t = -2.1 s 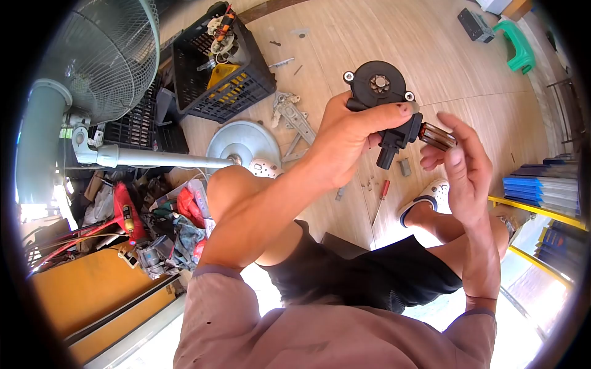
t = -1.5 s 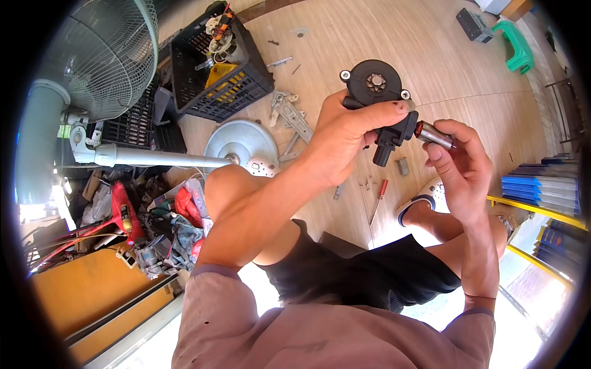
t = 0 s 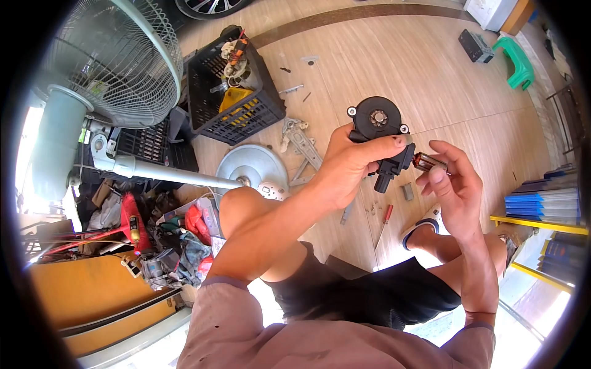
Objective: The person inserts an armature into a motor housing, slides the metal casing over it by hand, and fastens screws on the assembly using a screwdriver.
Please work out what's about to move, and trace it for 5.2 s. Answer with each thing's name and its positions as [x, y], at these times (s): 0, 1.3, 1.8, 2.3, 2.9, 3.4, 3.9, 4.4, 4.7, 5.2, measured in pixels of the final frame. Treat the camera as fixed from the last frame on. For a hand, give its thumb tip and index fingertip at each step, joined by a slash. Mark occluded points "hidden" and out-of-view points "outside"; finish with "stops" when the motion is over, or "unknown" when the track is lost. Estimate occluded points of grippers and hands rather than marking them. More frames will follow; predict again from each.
right hand: [429, 173]/[430, 150] [427, 174]/[426, 154] [429, 172]/[430, 148] [428, 173]/[430, 150] [424, 179]/[431, 151] [428, 173]/[423, 161] [431, 176]/[429, 163] [431, 179]/[427, 169] [432, 173]/[427, 163] [431, 173]/[428, 158]

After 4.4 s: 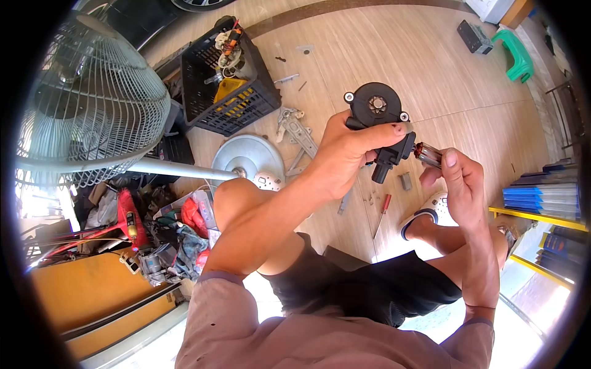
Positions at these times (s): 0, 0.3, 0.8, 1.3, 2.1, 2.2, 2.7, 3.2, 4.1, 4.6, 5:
copper-wound motor armature: [431, 156] [435, 155] [432, 155] [430, 159] [435, 158] [435, 157] [429, 155] [421, 153] [417, 156] [407, 162] [409, 156]
left hand: [400, 130]/[400, 125] [400, 129]/[400, 124] [398, 127]/[399, 125] [399, 126]/[400, 125] [390, 114]/[398, 112] [388, 114]/[398, 113] [390, 113]/[394, 110] [393, 113]/[391, 108] [389, 115]/[397, 119] [387, 120]/[393, 125] [392, 117]/[397, 122]
right hand: [432, 168]/[427, 158] [433, 162]/[428, 152] [433, 162]/[429, 147] [424, 173]/[431, 146] [432, 174]/[444, 150] [432, 174]/[444, 150] [429, 172]/[437, 161] [423, 162]/[423, 173] [424, 159]/[404, 179] [404, 175]/[419, 169] [414, 166]/[406, 189]

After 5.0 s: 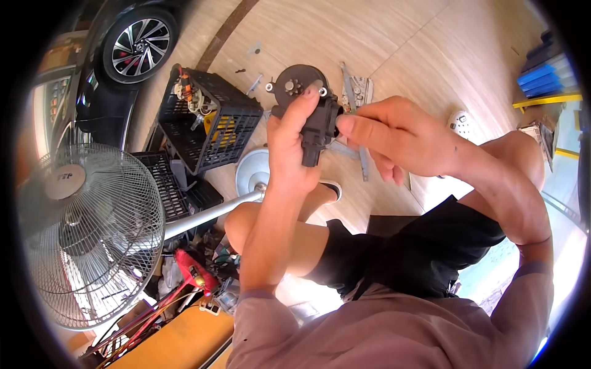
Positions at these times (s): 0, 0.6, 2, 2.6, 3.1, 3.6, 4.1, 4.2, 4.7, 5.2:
black plastic motor gear housing: [309, 105] [289, 108] [286, 109] [269, 114] [240, 147] [229, 140] [236, 110] [230, 113] [224, 117] [245, 103]
copper-wound motor armature: [341, 121] [342, 115] [338, 117] [324, 107] [268, 125] [272, 132] [285, 118] [280, 116] [270, 121] [289, 106]
grey metal motor casing: [407, 122] [407, 122] [407, 122] [407, 122] [407, 122] [411, 115] [411, 114] [412, 105] outside [365, 99]
left hand: [302, 90]/[317, 89] [283, 92]/[300, 95] [279, 93]/[298, 92] [258, 99]/[274, 92] [202, 123]/[219, 118] [231, 132]/[238, 121] [238, 105]/[251, 95] [228, 105]/[244, 95] [199, 107]/[228, 96] [212, 100]/[256, 83]
right hand: [345, 132]/[364, 156] [356, 131]/[359, 135] [348, 124]/[345, 123] [354, 87]/[358, 100] [417, 127]/[423, 118] [408, 121]/[420, 108] [409, 119]/[416, 110] [408, 110]/[416, 102] outside [374, 110]/[356, 72]

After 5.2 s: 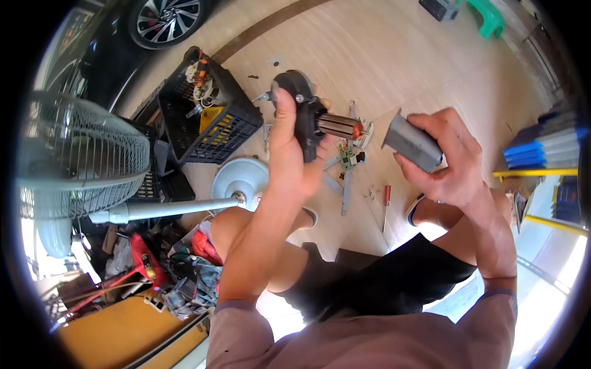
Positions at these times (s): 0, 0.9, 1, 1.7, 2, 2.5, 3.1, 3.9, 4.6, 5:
black plastic motor gear housing: [299, 109] [300, 113] [302, 113] [314, 115] [323, 117] [340, 121] [339, 126] [348, 123] stops
copper-wound motor armature: [339, 126] [333, 132] [335, 132] [352, 135] [360, 139] hidden hidden hidden hidden hidden
grey metal motor casing: [413, 143] [415, 151] [417, 155] [419, 155] [400, 160] [392, 155] [388, 154] [393, 160] [395, 162] [389, 160]
left hand: [273, 93]/[312, 95] [273, 92]/[312, 94] [274, 91]/[314, 94] [291, 90]/[322, 104] [309, 96]/[331, 106] [337, 98]/[354, 117] [333, 100]/[350, 117] [359, 112]/[361, 117] [369, 114]/[371, 112] [362, 112]/[364, 112]
right hand: [408, 152]/[413, 121] [410, 160]/[419, 129] [413, 166]/[421, 133] [409, 171]/[416, 133] [395, 174]/[400, 137] [389, 171]/[394, 135] [385, 170]/[391, 136] [374, 179]/[372, 168] [373, 180]/[376, 157] [370, 177]/[374, 154]

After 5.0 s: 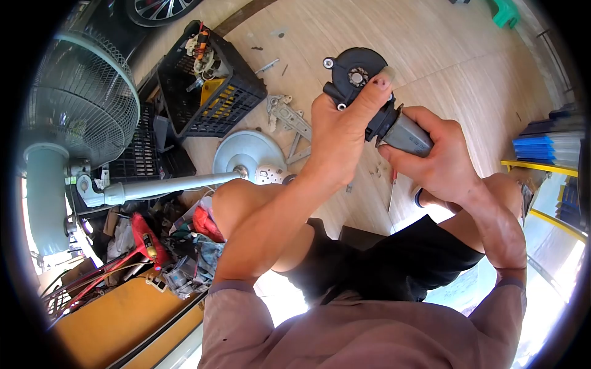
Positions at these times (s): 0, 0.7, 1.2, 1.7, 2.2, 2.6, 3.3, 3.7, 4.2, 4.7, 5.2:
black plastic motor gear housing: [363, 89] [375, 91] [376, 95] [375, 90] [381, 90] [382, 90] [385, 84] [390, 90] [384, 89] [373, 87] [318, 66]
grey metal motor casing: [406, 136] [409, 134] [407, 134] [409, 131] [414, 134] [417, 135] [420, 133] [423, 137] [418, 135] [416, 130] [371, 80]
left hand: [383, 79]/[383, 80] [395, 83]/[387, 85] [393, 84]/[393, 91] [391, 82]/[391, 88] [400, 88]/[399, 87] [408, 92]/[405, 87] [411, 88]/[405, 82] [416, 92]/[409, 92] [410, 91]/[401, 91] [394, 76]/[392, 89] [317, 39]/[330, 52]
right hand: [388, 153]/[391, 127] [399, 150]/[401, 130] [395, 148]/[399, 126] [395, 146]/[397, 119] [397, 151]/[400, 128] [397, 151]/[400, 131] [401, 150]/[404, 128] [404, 149]/[410, 134] [400, 150]/[404, 129] [401, 148]/[401, 113] [520, 88]/[482, 67]

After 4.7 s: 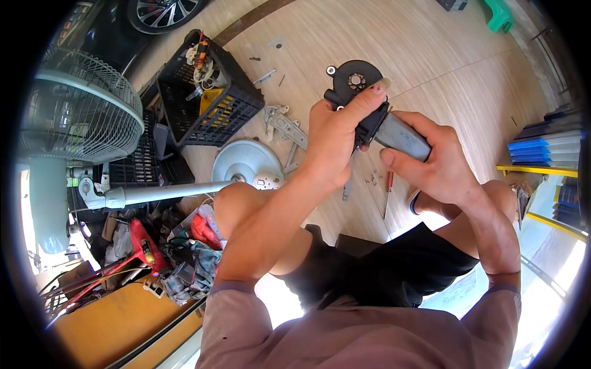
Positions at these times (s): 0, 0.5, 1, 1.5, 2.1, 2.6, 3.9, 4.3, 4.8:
black plastic motor gear housing: [360, 98] [309, 78] [381, 96] [368, 107] [336, 94] [289, 145] [299, 141] [306, 113] [312, 97]
grey metal motor casing: [403, 137] [359, 91] [424, 146] [406, 138] [383, 111] hidden [331, 138] [339, 147] [353, 145]
left hand: [379, 87]/[379, 99] [307, 54]/[320, 66] [395, 86]/[398, 100] [374, 93]/[380, 100] [330, 70]/[345, 79] [267, 90]/[286, 94] [303, 96]/[310, 101] [290, 100]/[315, 112] [288, 88]/[324, 93]
right hand: [388, 154]/[389, 122] [504, 91]/[467, 73] [482, 105]/[438, 71] [448, 73]/[397, 81] [426, 76]/[403, 87] [392, 168]/[398, 166] [380, 175]/[384, 175] [379, 171]/[382, 174] [394, 142]/[395, 142]

